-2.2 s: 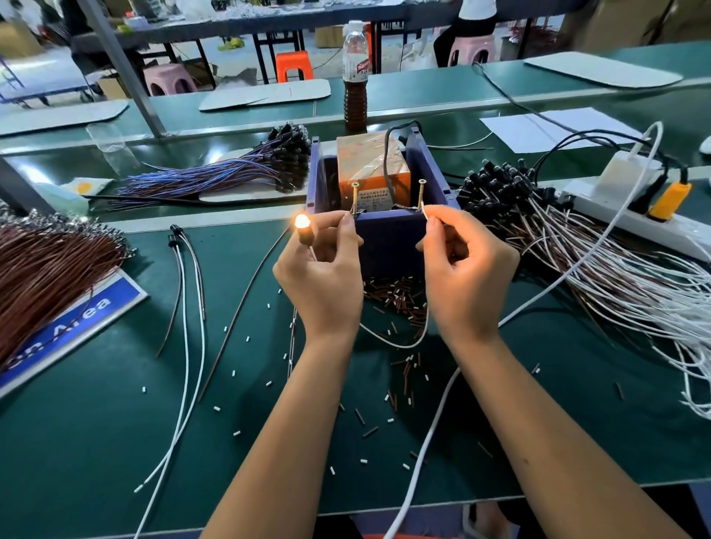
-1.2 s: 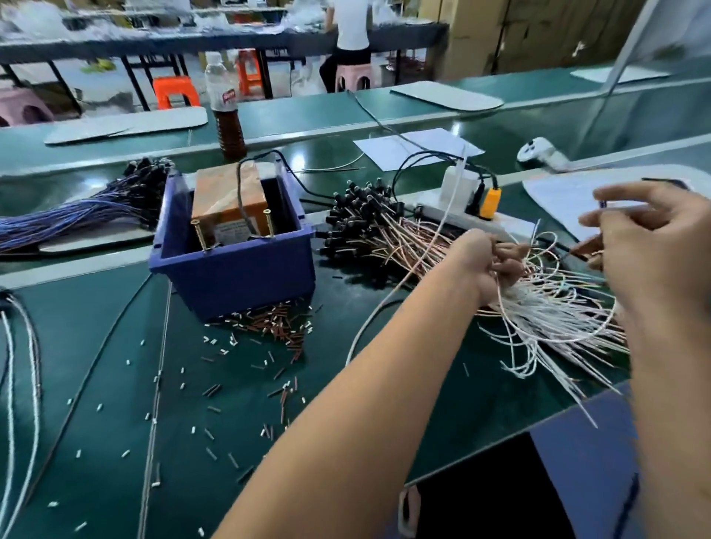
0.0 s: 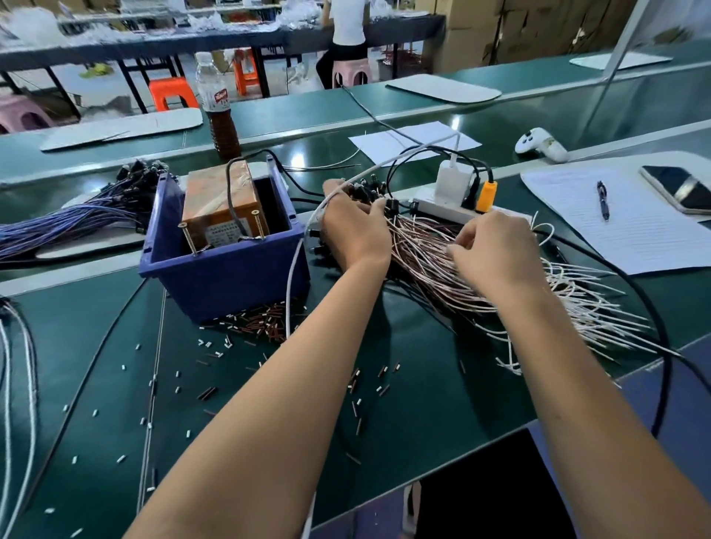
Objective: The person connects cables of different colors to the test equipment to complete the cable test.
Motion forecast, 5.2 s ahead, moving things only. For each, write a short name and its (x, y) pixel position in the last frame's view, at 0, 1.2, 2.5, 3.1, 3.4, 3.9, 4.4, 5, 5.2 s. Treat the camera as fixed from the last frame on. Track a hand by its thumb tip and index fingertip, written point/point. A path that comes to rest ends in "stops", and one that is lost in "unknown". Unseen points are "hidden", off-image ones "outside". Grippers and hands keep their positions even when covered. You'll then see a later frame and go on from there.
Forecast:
white and brown cable with indicator lamp: (33, 411) (63, 442) (98, 252) (150, 274) (171, 312) (228, 293) (240, 296) (196, 299) (180, 303)
left hand: (381, 196)/(354, 190) (39, 342)/outside outside outside/(4, 280) (101, 240)/(97, 275) (249, 301)/(245, 286) (248, 300)/(248, 301) (213, 293)/(211, 294) (190, 280)/(187, 286)
right hand: (451, 242)/(455, 244) (88, 363)/(102, 367) (139, 257)/(149, 265) (211, 266)/(229, 281) (246, 279)/(246, 282) (241, 275)/(246, 289) (251, 280)/(253, 287) (301, 261)/(300, 253) (339, 215)/(293, 227)

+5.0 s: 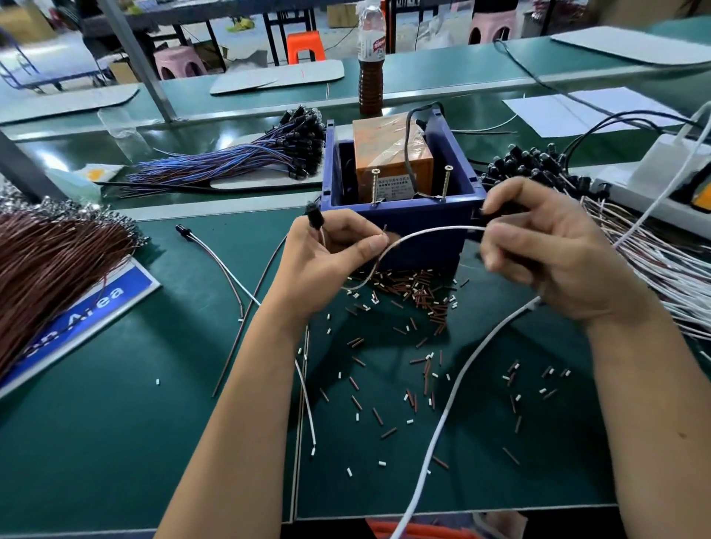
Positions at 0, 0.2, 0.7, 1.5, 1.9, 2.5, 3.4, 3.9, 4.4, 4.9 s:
white and brown cable with indicator lamp: (389, 249) (400, 250) (407, 252) (419, 319) (427, 312) (424, 362) (414, 331) (405, 319) stops
left hand: (383, 246)/(381, 246) (376, 228)/(375, 234) (371, 225)/(373, 229) (416, 258)/(424, 273) (406, 241)/(412, 258) (415, 229)/(417, 223) (385, 213)/(393, 206) (359, 209)/(362, 199) (369, 211)/(365, 200) (362, 211)/(365, 204)
right hand: (494, 229)/(492, 220) (580, 181)/(524, 187) (558, 172)/(559, 226) (439, 237)/(416, 249) (445, 224)/(439, 228) (405, 247)/(413, 273) (484, 197)/(455, 203) (484, 207)/(479, 183) (477, 200)/(466, 191) (468, 210)/(455, 203)

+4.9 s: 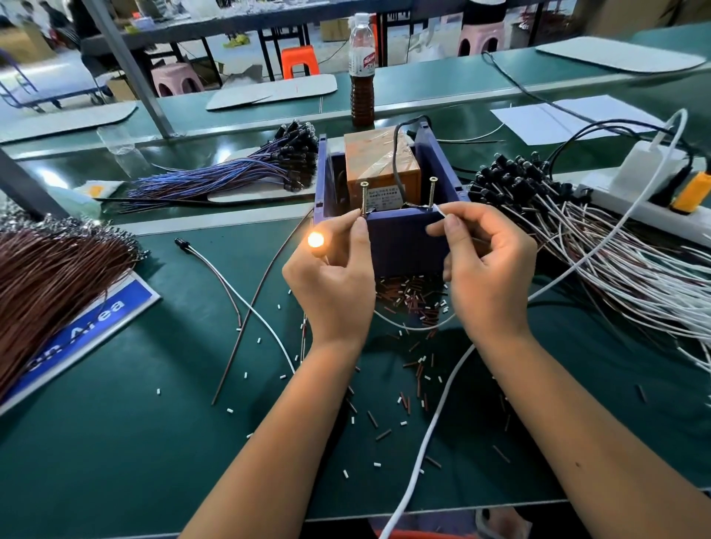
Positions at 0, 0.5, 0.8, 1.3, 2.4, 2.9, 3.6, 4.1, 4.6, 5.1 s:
white and brown cable with indicator lamp: (400, 326) (399, 327) (407, 313) hidden hidden hidden hidden hidden hidden hidden
white and brown cable with indicator lamp: (268, 326) (268, 326) (268, 326) (268, 326) (268, 326) (268, 326) (268, 326) (268, 326) (242, 322) (266, 297)
right hand: (454, 218)/(442, 212) (452, 220)/(441, 215) (479, 212)/(467, 204) outside (632, 242)/(637, 242) (599, 260)/(608, 237) (349, 267)/(350, 267) (248, 318)/(257, 308) (255, 320)/(257, 319) (245, 274)/(252, 301)

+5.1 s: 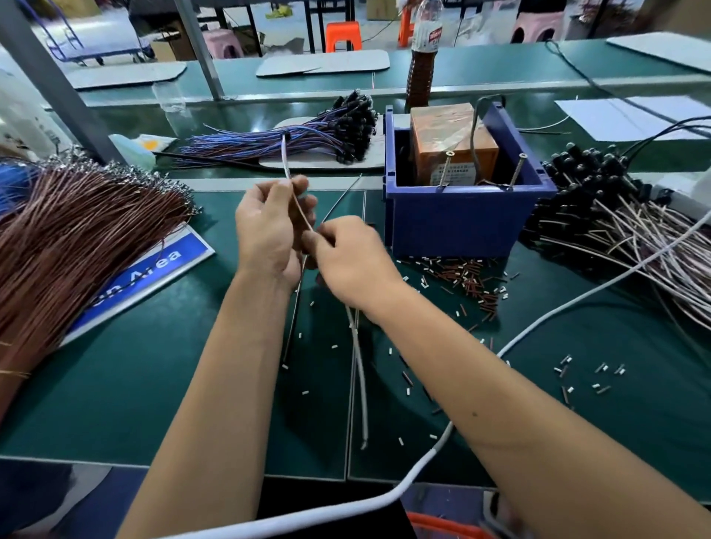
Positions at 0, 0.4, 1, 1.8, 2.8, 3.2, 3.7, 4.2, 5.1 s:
white and brown cable with indicator lamp: (328, 261) (379, 177) (444, 259) (466, 261) (435, 206) (447, 192) (454, 224) (459, 287) (489, 272)
left hand: (291, 189)/(293, 185) (293, 147)/(304, 152) (454, 262)/(452, 243) (461, 269)/(461, 268) (443, 225)/(438, 209) (430, 216)/(437, 217) (447, 225)/(444, 229) (475, 254)/(480, 256) (478, 246)/(469, 246)
right hand: (308, 236)/(312, 264) (414, 182)/(413, 188) (470, 251)/(473, 256) (482, 233)/(485, 262) (532, 249)/(525, 244) (603, 200)/(578, 202) (535, 231)/(522, 278) (472, 272)/(460, 300) (498, 237)/(487, 235)

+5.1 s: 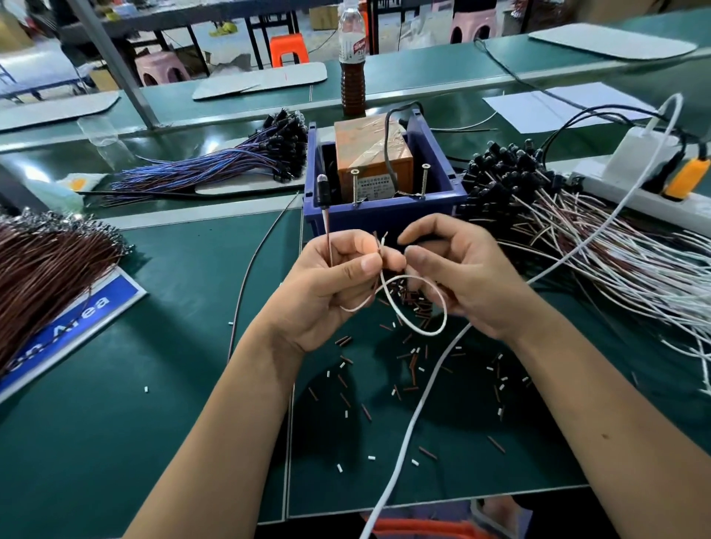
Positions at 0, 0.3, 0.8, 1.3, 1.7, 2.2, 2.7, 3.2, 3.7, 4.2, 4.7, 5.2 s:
white and brown cable with indicator lamp: (417, 280) (407, 269) (392, 258) (383, 244) (382, 239) (379, 235) (382, 238) (384, 243) (384, 251) (386, 254) (410, 248) outside
left hand: (383, 263)/(378, 263) (381, 247)/(378, 248) (369, 240)/(375, 240) (345, 225)/(355, 223) (334, 218)/(334, 216) (343, 214)/(337, 216) (344, 208)/(342, 210) (342, 210)/(343, 208) (346, 206)/(350, 206) (346, 202)/(352, 203) (368, 198)/(374, 199) unknown
right hand: (411, 248)/(406, 246) (400, 272)/(389, 261) (407, 243)/(393, 251) (457, 228)/(418, 224) (539, 170)/(488, 210) (500, 196)/(462, 223) (463, 192)/(457, 200) (459, 195)/(450, 187) (452, 197)/(441, 188) (450, 197)/(439, 188) (476, 198)/(462, 188) outside

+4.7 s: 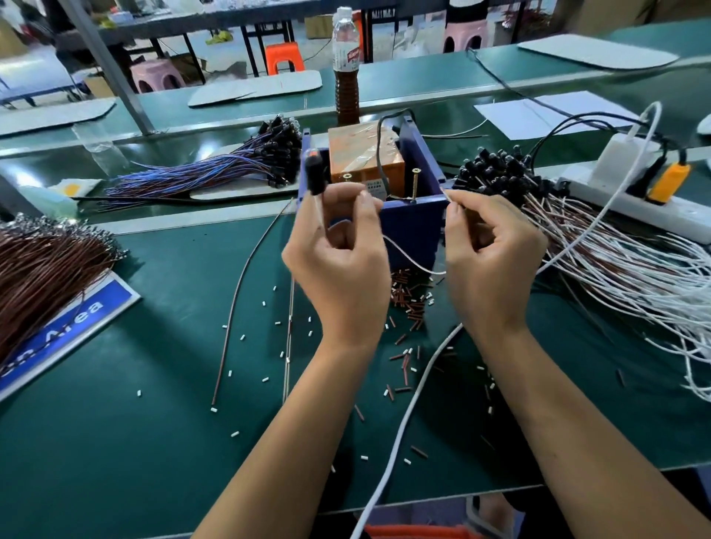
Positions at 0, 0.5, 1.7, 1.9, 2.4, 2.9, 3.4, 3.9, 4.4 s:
white and brown cable with indicator lamp: (400, 251) outside hidden hidden hidden hidden hidden hidden hidden
bundle of blue cables with black lamps: (216, 169) (216, 169) (216, 169) (216, 169) (216, 169) (216, 169) (216, 169) (216, 169) (233, 166)
right hand: (463, 202)/(450, 193) outside (626, 242)/(626, 254) (589, 242)/(599, 243) (532, 252)/(558, 199) (608, 195)/(630, 154) (254, 194)/(240, 189) (204, 208)/(213, 186) (189, 213)/(201, 189)

